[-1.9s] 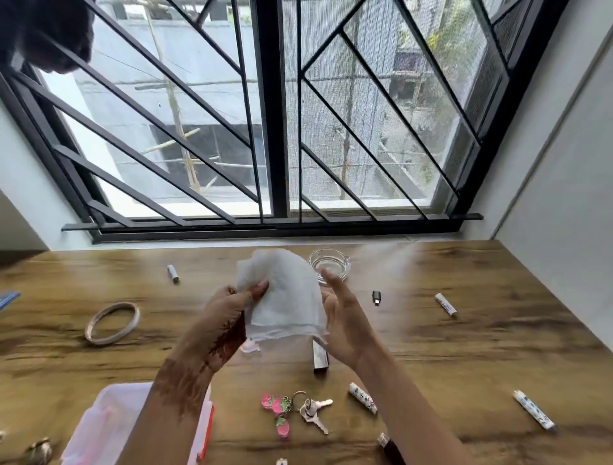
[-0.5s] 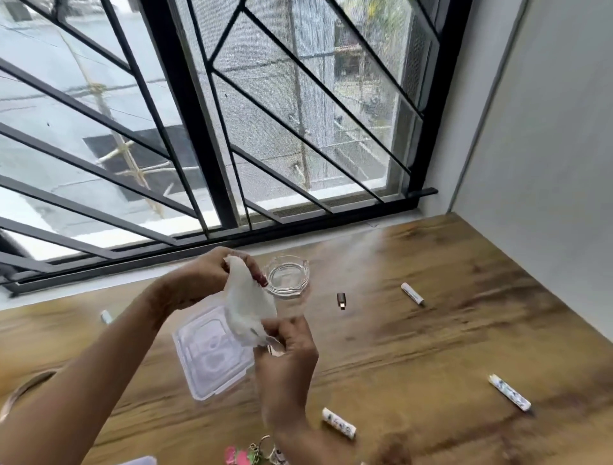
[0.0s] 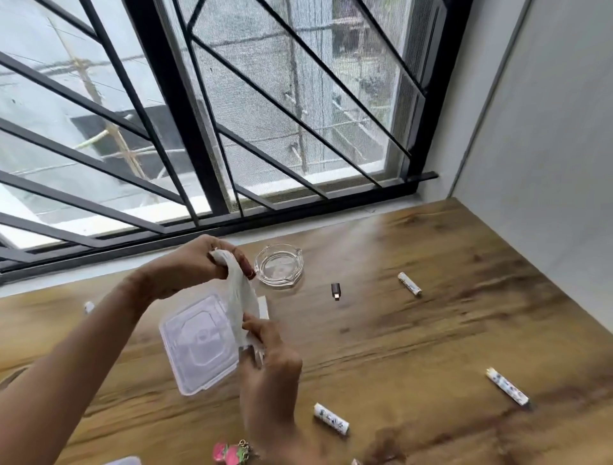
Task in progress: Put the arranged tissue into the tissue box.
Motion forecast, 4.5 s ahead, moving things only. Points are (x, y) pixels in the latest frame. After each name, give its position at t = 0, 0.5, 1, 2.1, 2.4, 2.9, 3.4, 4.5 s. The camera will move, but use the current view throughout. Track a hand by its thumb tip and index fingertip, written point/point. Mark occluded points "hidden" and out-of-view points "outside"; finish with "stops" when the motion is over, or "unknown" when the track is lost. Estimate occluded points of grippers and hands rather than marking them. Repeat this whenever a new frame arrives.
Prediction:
white tissue stack: (239, 297) (255, 318) (259, 332) (266, 333) (273, 316) (409, 228) (499, 191) (494, 199)
metal smiley tissue holder: (262, 312) (262, 312) (262, 312) (258, 350) (250, 333) (401, 233) (495, 191) (483, 207)
left hand: (242, 280)/(253, 277) (242, 295)/(265, 297) (228, 303)/(262, 299) (259, 384)/(273, 349) (266, 385)/(284, 335) (403, 290)/(439, 252) (495, 236)/(525, 207) (480, 243)/(494, 219)
right hand: (243, 341)/(238, 312) (261, 357)/(261, 339) (259, 373)/(262, 352) (256, 376)/(268, 348) (273, 361)/(281, 353) (403, 274)/(406, 260) (497, 224)/(496, 216) (478, 228)/(498, 210)

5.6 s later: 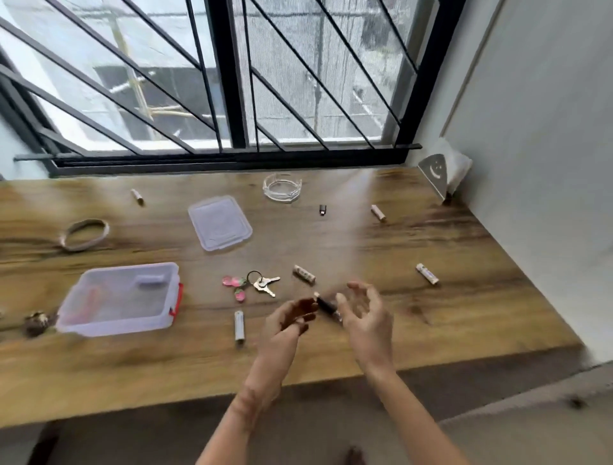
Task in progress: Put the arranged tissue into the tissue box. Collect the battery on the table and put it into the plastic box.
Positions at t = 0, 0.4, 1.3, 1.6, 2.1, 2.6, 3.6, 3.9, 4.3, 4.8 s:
wooden drawer: (383, 388) (383, 388) (360, 387) (366, 401) (365, 406) (367, 410) outside outside stops
left hand: (302, 324)/(316, 302) (281, 434)/(298, 427) (197, 422)/(244, 412) (195, 444)/(244, 437) (277, 424)/(269, 409) (285, 455)/(263, 432) outside outside (272, 421)/(266, 411) (280, 313)/(278, 313)
right hand: (337, 295)/(344, 283) (334, 395)/(318, 405) (373, 395)/(327, 399) (377, 418)/(330, 425) (315, 428)/(325, 401) (320, 458)/(332, 418) outside outside (337, 368)/(338, 347) (321, 301)/(327, 300)

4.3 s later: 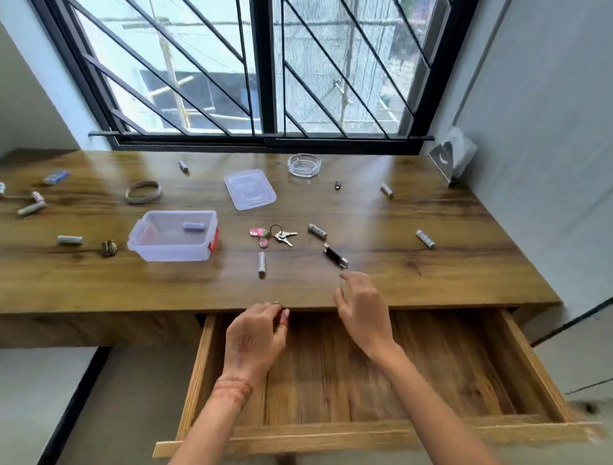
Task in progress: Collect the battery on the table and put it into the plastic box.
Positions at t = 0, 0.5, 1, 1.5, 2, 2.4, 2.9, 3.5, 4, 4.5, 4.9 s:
wooden drawer: (375, 436) (375, 436) (375, 436) (375, 436) (375, 436) (375, 436) (375, 436) (375, 436) (380, 423) (370, 368) (365, 333)
black USB flash drive: (335, 256) (333, 249) (370, 221) (370, 222) (351, 267) (300, 368) (285, 375) (285, 375) (285, 375) hidden hidden
small black USB adapter: (337, 185) (337, 185) (337, 185) (324, 213) (304, 258) (262, 376) (259, 367) (261, 373) hidden hidden hidden
left hand: (285, 323)/(280, 316) (295, 253)/(294, 253) (333, 191)/(336, 181) (336, 192)/(332, 198) (308, 266)/(308, 247) (269, 380)/(273, 355) (259, 373)/(264, 339) (275, 388)/(260, 376) (298, 421)/(265, 358) (300, 358)/(265, 306) (295, 317)/(271, 296)
right hand: (338, 290)/(341, 276) (330, 250)/(336, 251) (363, 221)/(364, 221) (364, 222)/(365, 222) (347, 267)/(349, 259) (294, 365)/(301, 356) (283, 374)/(290, 364) (314, 389)/(322, 368) (319, 434)/(337, 358) (317, 363)/(336, 304) (316, 319)/(335, 287)

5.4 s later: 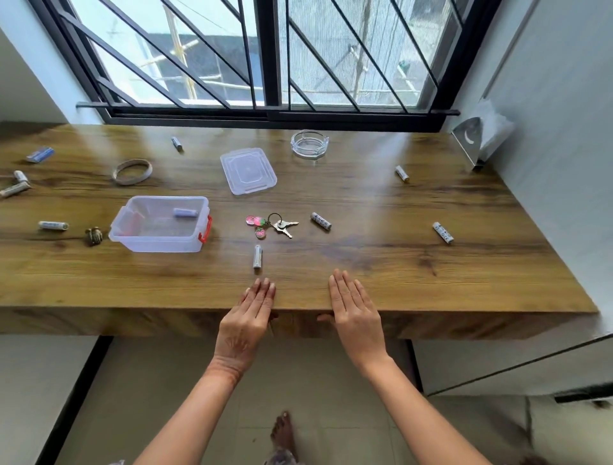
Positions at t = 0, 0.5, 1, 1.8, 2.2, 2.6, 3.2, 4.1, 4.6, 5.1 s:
clear glass ashtray: (309, 144) (309, 144) (309, 144) (309, 144) (309, 143) (324, 136) (423, 135) (437, 147) stops
left hand: (258, 308)/(265, 283) (269, 331)/(266, 291) (276, 241)/(265, 220) (295, 151)/(282, 135) (296, 145)/(299, 139) (311, 140)/(318, 131) (414, 140)/(422, 129) (438, 145)/(440, 143) (432, 146)/(419, 138) (370, 137)/(354, 120)
right hand: (328, 313)/(339, 278) (320, 330)/(337, 288) (294, 241)/(318, 210) (317, 147)/(335, 143) (311, 157)/(320, 146) (325, 155)/(333, 133) (430, 150)/(444, 132) (451, 157)/(449, 138) (451, 144)/(451, 128) (389, 130)/(383, 111)

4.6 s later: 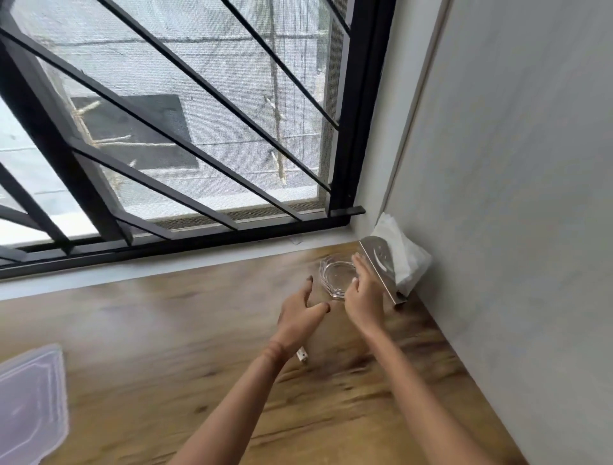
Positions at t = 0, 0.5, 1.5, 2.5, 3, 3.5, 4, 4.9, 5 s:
clear plastic box with red latch: hidden hidden outside (125, 422) (149, 418) stops
white battery: hidden hidden outside outside outside outside outside (108, 429) (108, 429)
white patterned battery: outside outside outside outside outside outside outside (121, 423) (121, 423)
left hand: (329, 309)/(314, 277) (204, 365)/(185, 313) outside (53, 436)/(70, 448) outside/(55, 450) outside outside (98, 388)/(103, 374) (99, 389)/(107, 373)
right hand: (358, 281)/(354, 254) (247, 324)/(234, 288) outside (185, 392)/(177, 373) (147, 442)/(151, 408) outside (90, 456)/outside (146, 396)/(137, 390) (153, 375)/(148, 367)

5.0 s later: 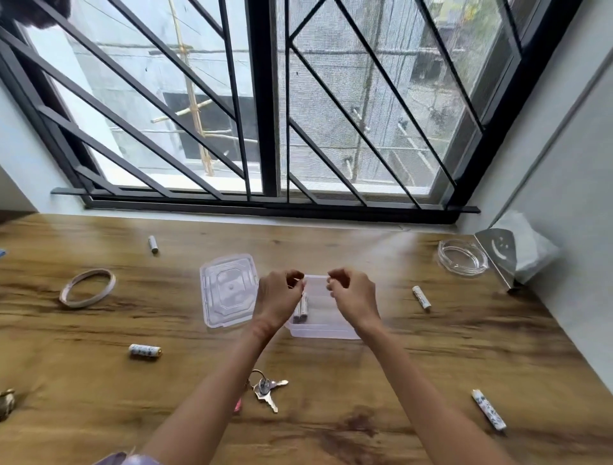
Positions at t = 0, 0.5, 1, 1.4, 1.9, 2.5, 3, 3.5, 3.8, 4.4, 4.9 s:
white patterned battery: (421, 298) (423, 294) (459, 360) (482, 388) (390, 309) (312, 308) (311, 308) (311, 308) (311, 308) hidden hidden
white patterned battery: (488, 409) (488, 409) (488, 409) (487, 397) (396, 312) (319, 309) stops
white patterned battery: (145, 351) (145, 351) (145, 351) (145, 351) (145, 351) (145, 351) (145, 351) (145, 349) (145, 347) (113, 333) (127, 316)
white battery: outside outside outside outside outside outside outside outside outside outside (46, 318)
left hand: (303, 278)/(302, 272) (320, 308)/(285, 276) (328, 319)/(284, 277) (330, 320)/(286, 277) (329, 321)/(284, 278) (329, 321)/(282, 277) (325, 320)/(277, 276) (169, 327)/(134, 297) (69, 359)/(52, 332) outside (50, 322)/(50, 319)
right hand: (333, 280)/(328, 275) (426, 310)/(415, 302) (463, 367)/(450, 349) (483, 398)/(477, 378) (381, 304)/(385, 289) (322, 303)/(323, 304) (328, 283)/(323, 278) (195, 305)/(192, 303) (135, 348)/(143, 338) (94, 336)/(99, 336) (117, 311)/(113, 311)

